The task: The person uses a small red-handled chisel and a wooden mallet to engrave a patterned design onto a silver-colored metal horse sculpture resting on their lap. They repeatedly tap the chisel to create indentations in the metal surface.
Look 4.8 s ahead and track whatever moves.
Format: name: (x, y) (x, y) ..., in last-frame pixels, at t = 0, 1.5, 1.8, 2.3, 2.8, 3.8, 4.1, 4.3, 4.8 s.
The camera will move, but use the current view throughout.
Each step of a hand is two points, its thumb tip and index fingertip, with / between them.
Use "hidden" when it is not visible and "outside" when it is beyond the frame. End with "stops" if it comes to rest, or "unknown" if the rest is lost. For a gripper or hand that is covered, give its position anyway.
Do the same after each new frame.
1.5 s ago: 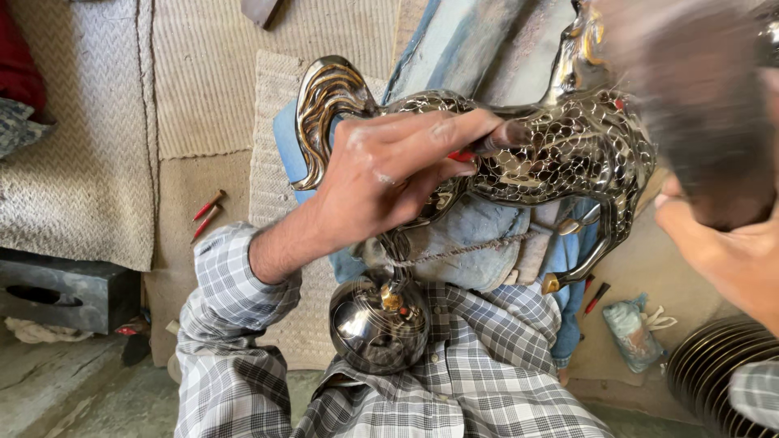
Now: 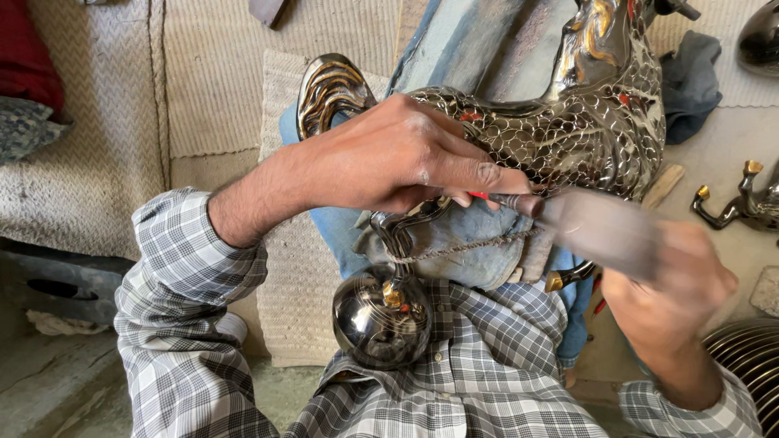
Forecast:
red-handled metal chisel: (505, 201) (353, 118) (396, 116) (410, 151) (379, 148) hidden hidden hidden hidden
dark wooden mallet: (615, 237) (665, 104) (640, 94) (631, 96) (553, 82) (478, 99) (514, 115) stops
silver metal horse sculpture: (536, 146) (444, 153) (440, 180) stops
left hand: (436, 181)/(531, 175) (382, 137)/(346, 85) (404, 146)/(388, 95) (424, 161)/(417, 111) (392, 150)/(371, 113) (383, 168)/(341, 157) (390, 163)/(352, 144) (398, 167)/(364, 151) (387, 188)/(381, 183)
right hand: (632, 241)/(666, 220) (628, 186)/(719, 114) (646, 173)/(697, 89) (745, 167)/(737, 152) (672, 150)/(641, 126) (680, 146)/(608, 115) (682, 147)/(595, 114) (681, 154)/(585, 121) (683, 166)/(560, 130)

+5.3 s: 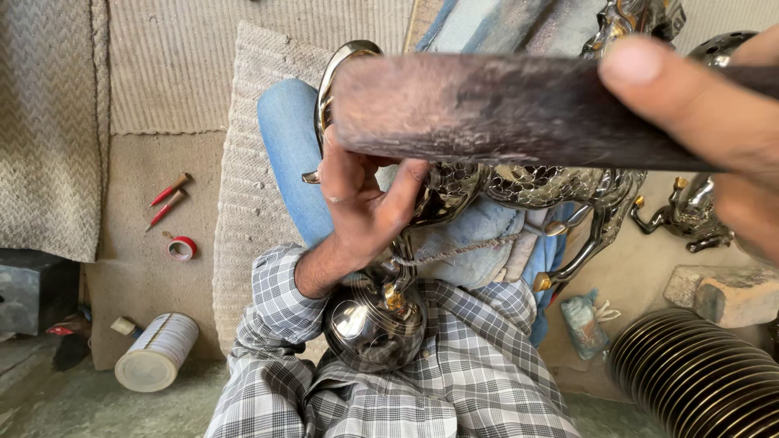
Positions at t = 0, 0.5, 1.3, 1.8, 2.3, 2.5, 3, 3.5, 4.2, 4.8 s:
red-handled metal chisel: hidden hidden (524, 166) (534, 192) (511, 180) (497, 179) (521, 168) (500, 172) (520, 183) (317, 137)
dark wooden mallet: (542, 112) (548, 121) (701, 167) (733, 231) (759, 243) (713, 165) (707, 163) (647, 183) (760, 247) (702, 188)
left hand: (418, 157)/(360, 124) (442, 161)/(422, 141) (475, 167)/(545, 140) (447, 174)/(559, 162) (449, 176)/(519, 149) (462, 183)/(500, 157) (476, 159)/(536, 141) (480, 170)/(520, 143) (475, 172)/(531, 162) (351, 138)/(330, 108)
right hand: (668, 147)/(599, 100) (706, 135)/(622, 91) (669, 214)/(724, 174) (673, 225)/(712, 197) (692, 228)/(704, 226) (698, 209)/(706, 210) (684, 222)/(697, 199) (699, 217)/(704, 214) (695, 230)/(716, 210) (630, 240)/(690, 185)

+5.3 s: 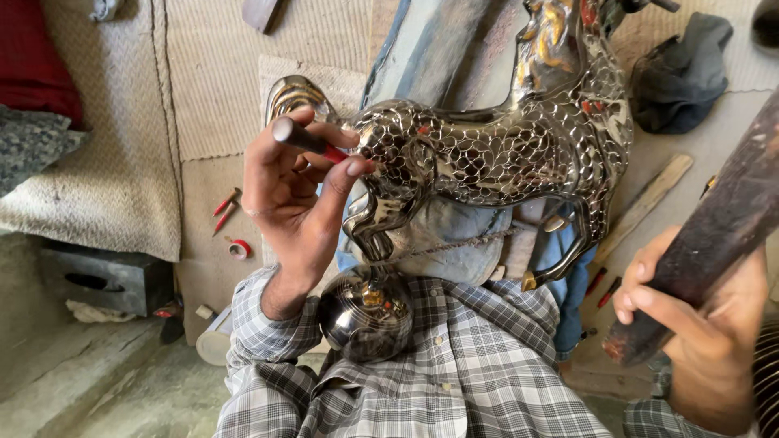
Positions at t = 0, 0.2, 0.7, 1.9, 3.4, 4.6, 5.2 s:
red-handled metal chisel: (314, 144) (315, 136) (499, 150) (496, 175) (486, 178) (518, 215) (504, 220)
dark wooden mallet: (706, 231) (701, 242) (648, 243) (662, 296) (584, 208) (563, 277) (549, 277)
silver metal horse sculpture: (493, 155) (493, 155) (517, 178) (506, 192) (513, 196) (533, 171) (530, 170)
left hand: (351, 160)/(305, 122) (355, 149)/(310, 112) (482, 164)/(521, 129) (464, 190)/(518, 150) (458, 197)/(506, 150) (477, 221)/(535, 209) (471, 226)/(535, 218)
right hand: (651, 292)/(706, 219) (629, 270)/(699, 213) (611, 329)/(616, 275) (620, 320)/(637, 268) (576, 305)/(620, 232) (523, 329)/(567, 281) (512, 339)/(577, 301)

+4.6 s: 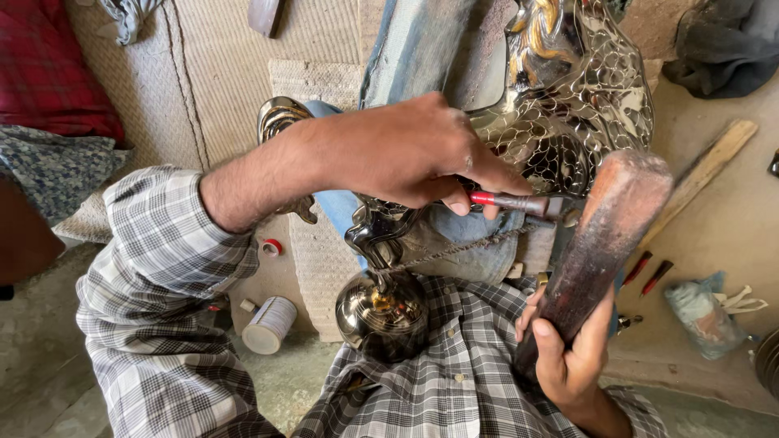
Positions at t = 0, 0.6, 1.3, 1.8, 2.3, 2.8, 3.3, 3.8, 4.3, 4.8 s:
red-handled metal chisel: (517, 202) (502, 209) (502, 196) (500, 214) (500, 210) (349, 168) (343, 193) hidden hidden hidden
dark wooden mallet: (590, 262) (573, 262) (570, 251) (574, 263) (568, 257) (708, 177) (623, 120) (485, 169) (511, 191) (502, 143)
silver metal horse sculpture: (529, 152) (525, 151) (525, 151) (525, 151) (525, 151) (473, 162) (502, 168) stops
left hand: (472, 213)/(536, 195) (466, 218)/(536, 205) (469, 205)/(526, 184) (468, 220)/(530, 218) (471, 199)/(527, 193) (385, 175)/(330, 154) (377, 191)/(327, 185) (385, 202)/(363, 204) (385, 201)/(357, 201) (385, 191)/(362, 190)
right hand: (544, 320)/(596, 266) (532, 330)/(605, 289) (550, 318)/(599, 278) (534, 325)/(588, 279) (533, 320)/(583, 269) (613, 270)/(682, 209) (643, 219)/(667, 139) (634, 234)/(634, 163) (646, 247)/(622, 187) (654, 238)/(628, 232)

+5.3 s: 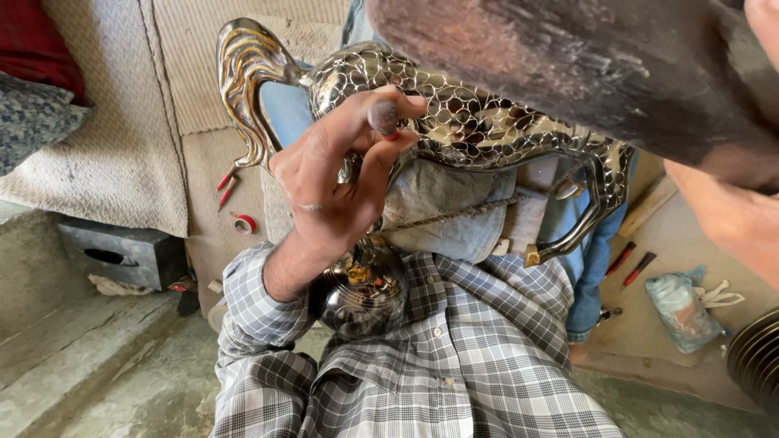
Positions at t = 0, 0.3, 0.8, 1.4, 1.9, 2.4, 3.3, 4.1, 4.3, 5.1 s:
red-handled metal chisel: (386, 122) (394, 118) (404, 126) (392, 133) (456, 114) (492, 127) (499, 175) (398, 113) (400, 112) (438, 125)
dark wooden mallet: (596, 73) (725, 68) (583, 81) (534, 82) (685, 151) (693, 167) (649, 245) (683, 154) (699, 139) (558, 154)
left hand: (392, 124)/(382, 91) (402, 124)/(399, 84) (408, 134)/(403, 120) (396, 137)/(388, 122) (435, 128)/(452, 89) (457, 139)/(509, 101) (468, 179)/(528, 163) (415, 125)/(403, 86) (418, 127)/(399, 95) (419, 148)/(411, 125)
right hand: (691, 143)/(662, 107) (678, 162)/(667, 120) (652, 165)/(641, 99) (666, 160)/(610, 110) (626, 250)/(717, 136) (597, 265)/(690, 178) (550, 303)/(647, 260) (595, 263)/(687, 192) (627, 240)/(739, 169) (660, 225)/(652, 167)

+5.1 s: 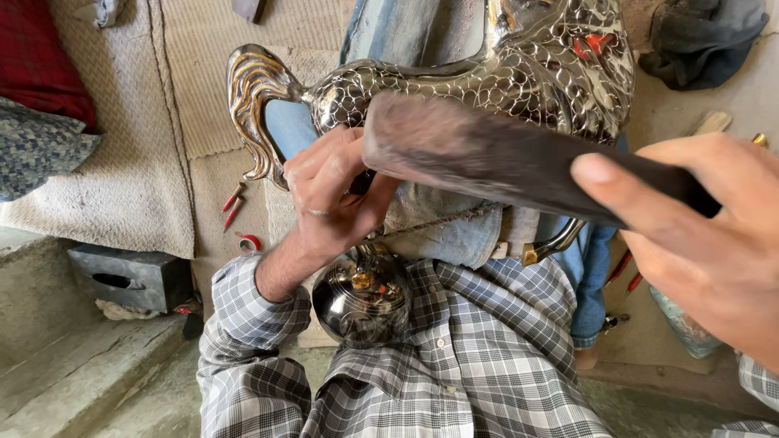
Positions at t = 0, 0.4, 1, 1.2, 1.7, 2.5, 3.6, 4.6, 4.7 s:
red-handled metal chisel: (413, 137) (431, 142) (451, 147) (401, 125) (427, 134) (387, 147) (466, 151) (369, 125) (310, 152)
dark wooden mallet: (529, 161) (649, 114) (575, 146) (615, 117) (747, 185) (527, 117) (701, 243) (727, 298) (742, 253)
left hand: (400, 160)/(388, 138) (412, 152)/(421, 127) (423, 141)/(454, 114) (406, 139)/(411, 97) (412, 153)/(421, 104) (402, 152)/(389, 103) (427, 154)/(476, 123) (379, 148)/(379, 103) (340, 166)/(320, 123)
right hand: (632, 224)/(611, 167) (652, 220)/(681, 175) (618, 215)/(638, 125) (619, 204)/(678, 123) (663, 217)/(679, 191) (647, 172)/(526, 191) (627, 282)/(767, 195) (643, 273)/(735, 259) (658, 241)/(680, 229)

